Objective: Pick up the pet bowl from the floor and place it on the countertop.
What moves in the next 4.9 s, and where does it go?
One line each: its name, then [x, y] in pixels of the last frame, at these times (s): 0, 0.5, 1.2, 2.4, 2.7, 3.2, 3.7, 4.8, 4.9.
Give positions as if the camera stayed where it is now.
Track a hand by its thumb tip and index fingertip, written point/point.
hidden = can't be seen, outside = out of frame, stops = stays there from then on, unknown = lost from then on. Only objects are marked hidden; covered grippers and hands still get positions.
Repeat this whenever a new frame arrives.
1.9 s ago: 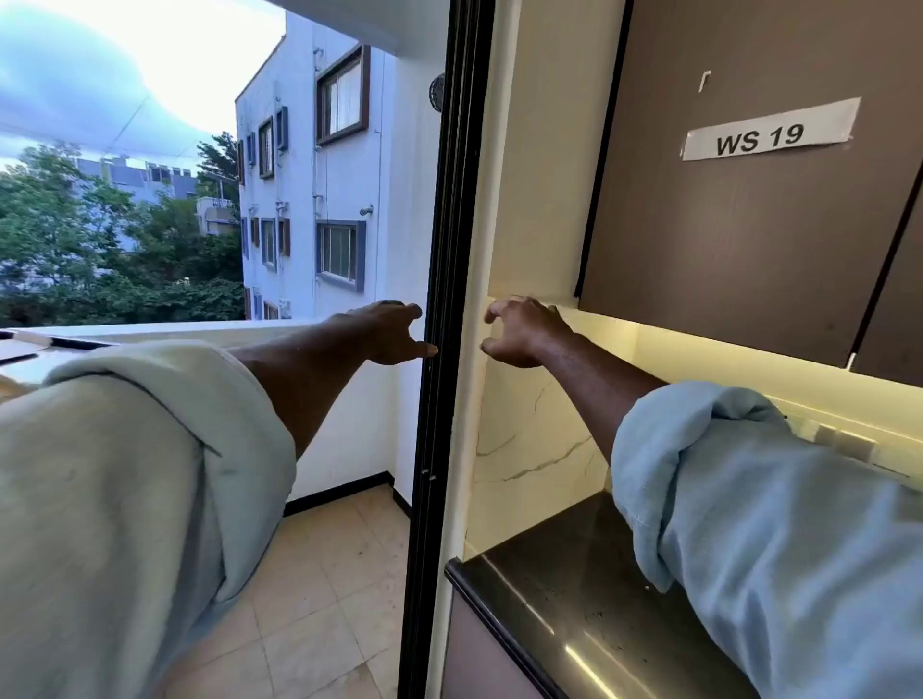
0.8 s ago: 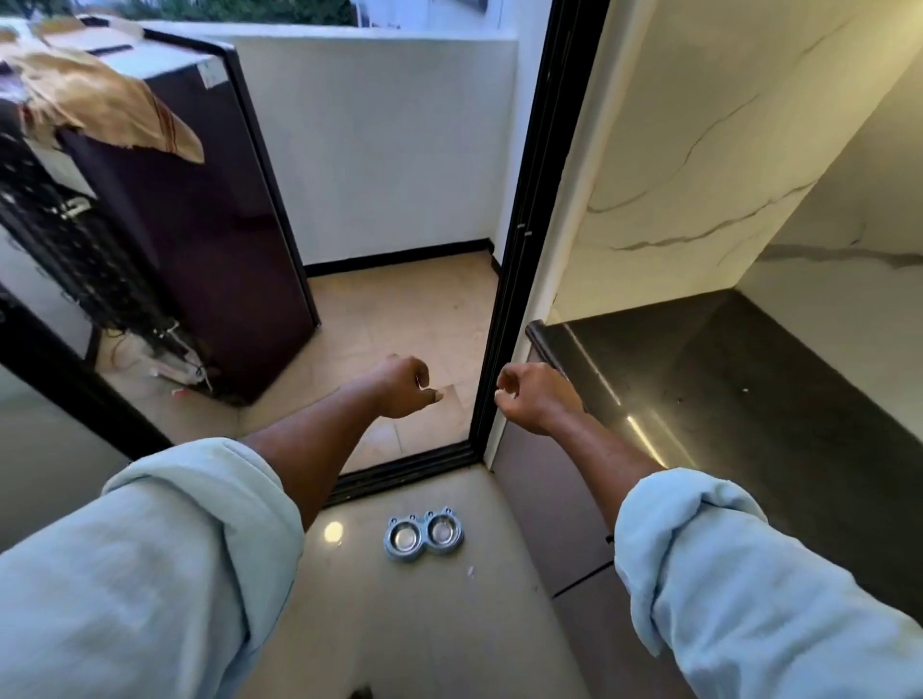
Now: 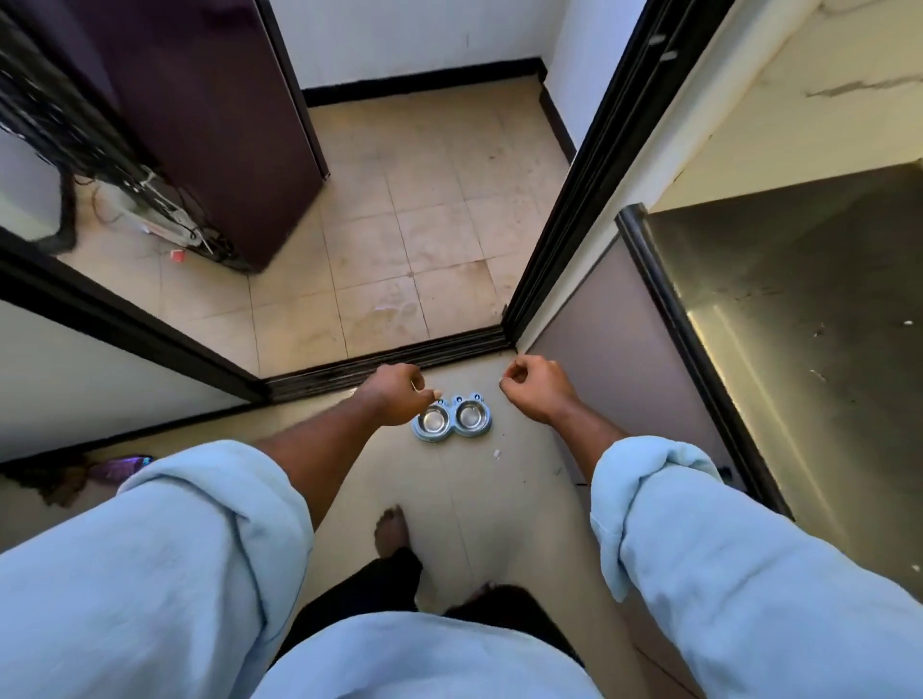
steel pet bowl: [433, 419] [433, 419] [435, 416] [429, 404] [424, 377] [413, 323] [450, 242] [736, 275] [740, 279]
steel pet bowl: [470, 415] [470, 415] [470, 410] [479, 395] [481, 368] [496, 321] [556, 285] [862, 332] [855, 333]
left hand: [441, 393]/[419, 395] [437, 401]/[426, 410] [440, 422]/[429, 429] [418, 418]/[415, 413] [412, 393]/[407, 391] [394, 343]/[389, 344] [421, 253]/[419, 254] [716, 275]/[695, 269] [717, 280]/[698, 272]
right hand: [507, 383]/[507, 386] [491, 397]/[495, 403] [479, 419]/[480, 420] [495, 401]/[497, 392] [498, 376]/[500, 366] [518, 333]/[523, 321] [581, 294]/[586, 290] [868, 354]/[879, 357] [864, 355]/[874, 358]

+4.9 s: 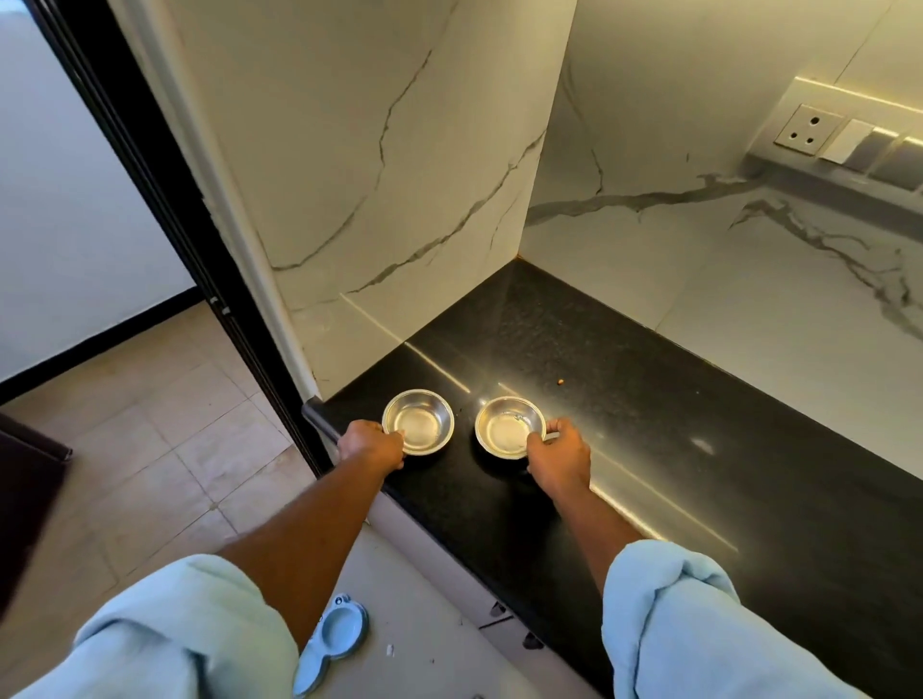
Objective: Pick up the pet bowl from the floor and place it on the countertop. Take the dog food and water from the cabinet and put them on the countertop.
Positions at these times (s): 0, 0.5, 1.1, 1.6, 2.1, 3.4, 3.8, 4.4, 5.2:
left hand: [399, 436]/[384, 434] [405, 432]/[386, 431] [428, 429]/[376, 405] [626, 288]/[604, 211] outside unknown
right hand: [532, 435]/[538, 435] [535, 434]/[545, 433] [583, 436]/[595, 427] [856, 318]/[862, 318] outside unknown

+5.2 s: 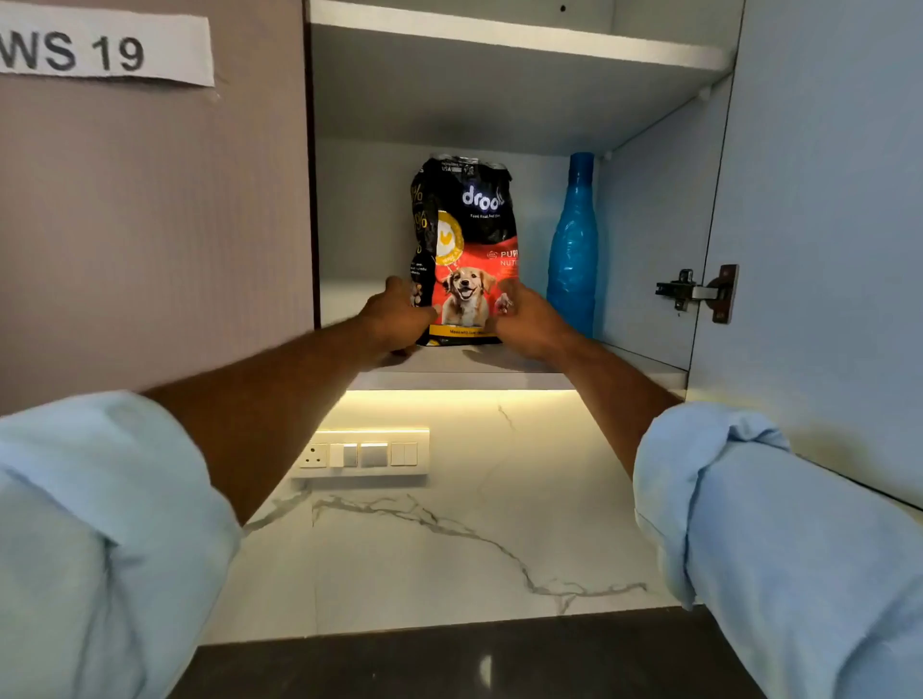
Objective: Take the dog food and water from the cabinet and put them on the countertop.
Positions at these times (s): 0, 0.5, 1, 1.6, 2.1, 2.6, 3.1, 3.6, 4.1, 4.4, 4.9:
black and red dog food bag: [466, 252] [466, 251] [462, 246] [471, 236] [420, 263] [236, 679] outside outside outside outside outside
left hand: [436, 305]/[408, 290] [455, 301]/[425, 295] [443, 257]/[432, 297] [479, 313]/[460, 290] [437, 390]/[402, 306] [317, 698]/[304, 575] outside/[289, 695] outside outside outside [287, 555]/[275, 548]
right hand: [481, 326]/[480, 299] [485, 316]/[504, 298] [457, 295]/[492, 281] [466, 326]/[496, 267] [446, 400]/[487, 291] [322, 683]/[381, 522] outside/[369, 653] outside outside outside/[390, 688] [406, 540]/[408, 507]

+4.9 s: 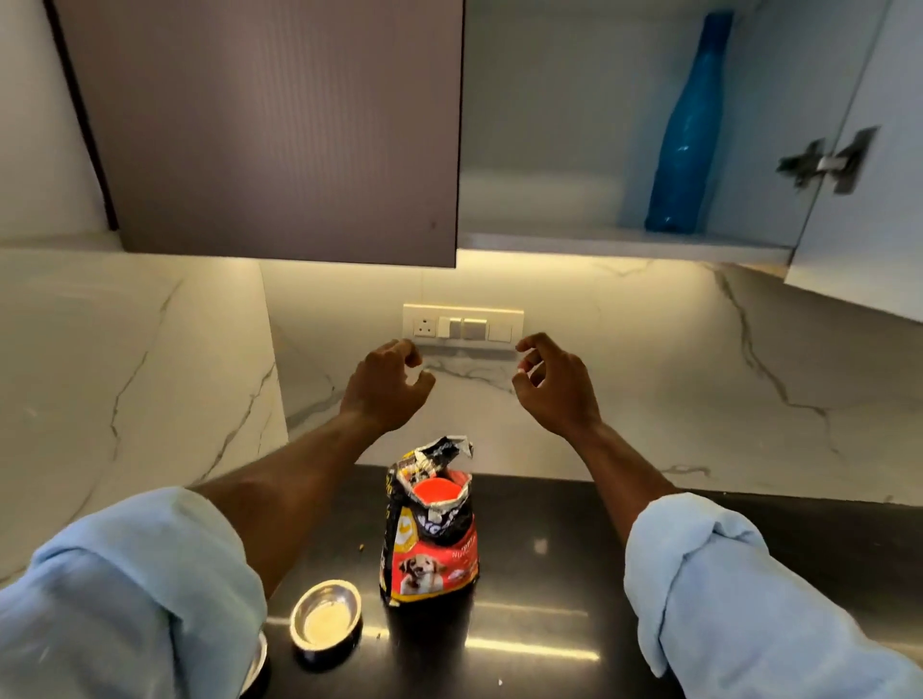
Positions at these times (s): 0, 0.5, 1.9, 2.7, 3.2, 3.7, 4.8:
blue water bottle: [689, 133] [689, 133] [694, 135] [681, 99] [590, 287] [546, 454] [518, 531]
left hand: [429, 373]/[419, 368] [542, 207]/[524, 227] [606, 205]/[580, 208] [572, 224]/[553, 236] [500, 397]/[488, 409] [503, 509]/[490, 505] [489, 525]/[478, 509]
right hand: [515, 375]/[518, 351] [612, 201]/[619, 195] [644, 182]/[696, 165] [619, 172]/[679, 140] [539, 360]/[577, 322] [518, 509]/[547, 472] [499, 592]/[525, 548]

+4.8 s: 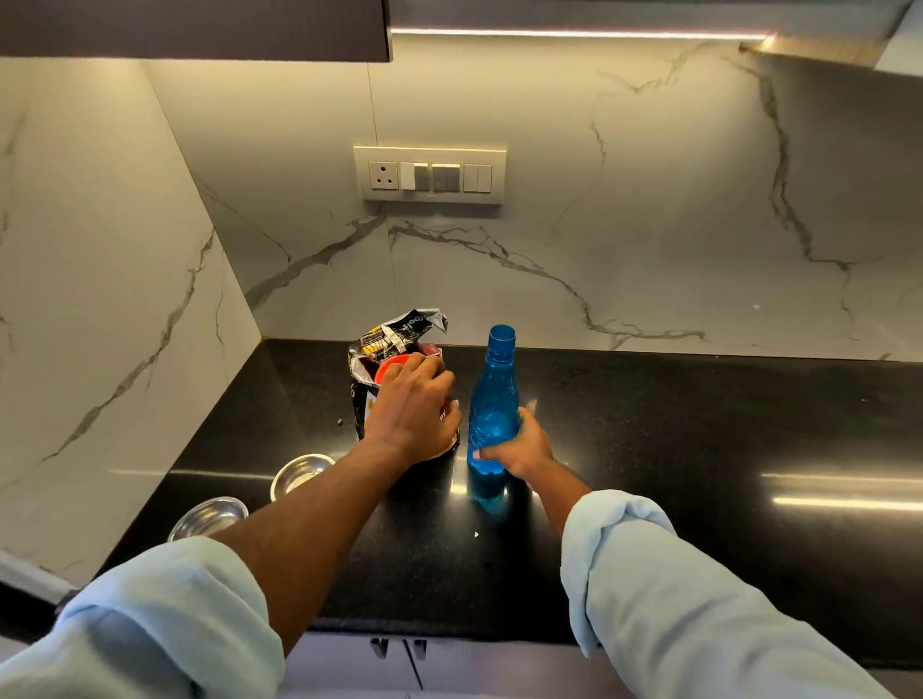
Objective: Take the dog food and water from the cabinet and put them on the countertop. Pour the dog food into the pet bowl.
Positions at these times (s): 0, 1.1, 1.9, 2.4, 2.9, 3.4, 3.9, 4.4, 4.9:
brown cabinet door with instruction sheet: [904, 46] [904, 46] hidden hidden hidden outside outside outside outside
left hand: [459, 402]/[447, 387] [484, 336]/[456, 309] [879, 291]/[813, 239] outside/[893, 205] outside/[747, 97] [549, 23]/[509, 145] [517, 23]/[491, 127] [518, 42]/[490, 141] [387, 275]/[371, 294]
right hand: [475, 462]/[502, 420] [691, 294]/[672, 298] outside outside [904, 56]/[794, 68] [672, 35]/[638, 71] [628, 38]/[605, 122] [623, 65]/[608, 139] [399, 293]/[414, 297]

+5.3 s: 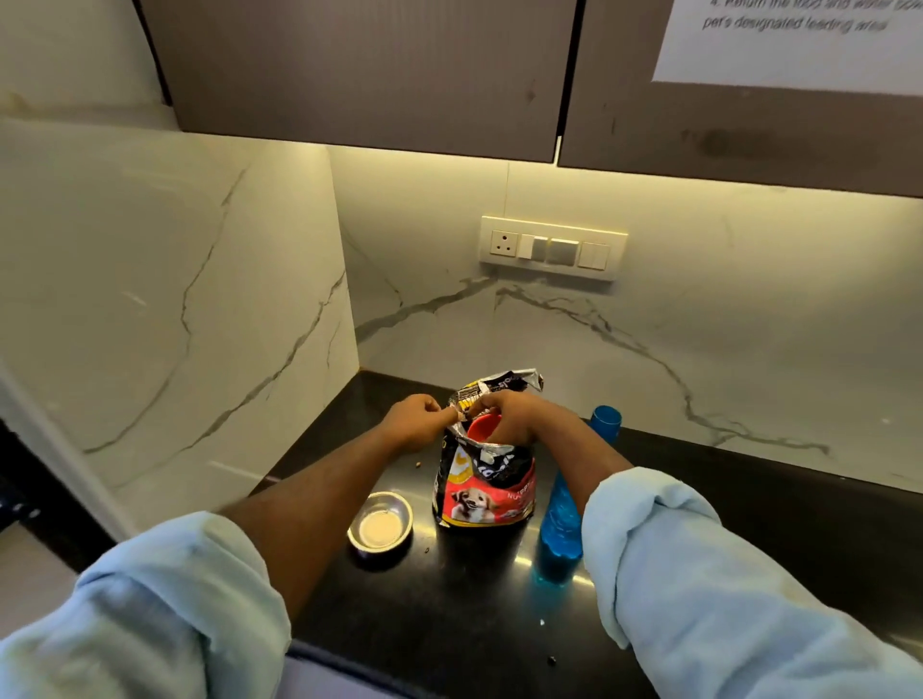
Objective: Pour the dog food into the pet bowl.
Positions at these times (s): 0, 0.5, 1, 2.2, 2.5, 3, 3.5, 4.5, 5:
red plastic scoop cup: [485, 427] [484, 428] [485, 442] [491, 417] [503, 410] [516, 386] [457, 353] [312, 504] [287, 522]
left hand: [457, 414]/[443, 428] [459, 406]/[453, 432] [459, 416]/[456, 437] [470, 397]/[469, 433] [477, 394]/[475, 424] [457, 393]/[466, 419] [391, 392]/[388, 422] [251, 564]/[252, 573] [248, 557]/[253, 559]
right hand: [483, 447]/[470, 415] [487, 442]/[489, 415] [492, 446]/[495, 434] [492, 384]/[503, 404] [505, 369]/[517, 384] [523, 345]/[533, 367] [481, 320]/[478, 349] [316, 473]/[323, 479] [280, 505]/[293, 486]

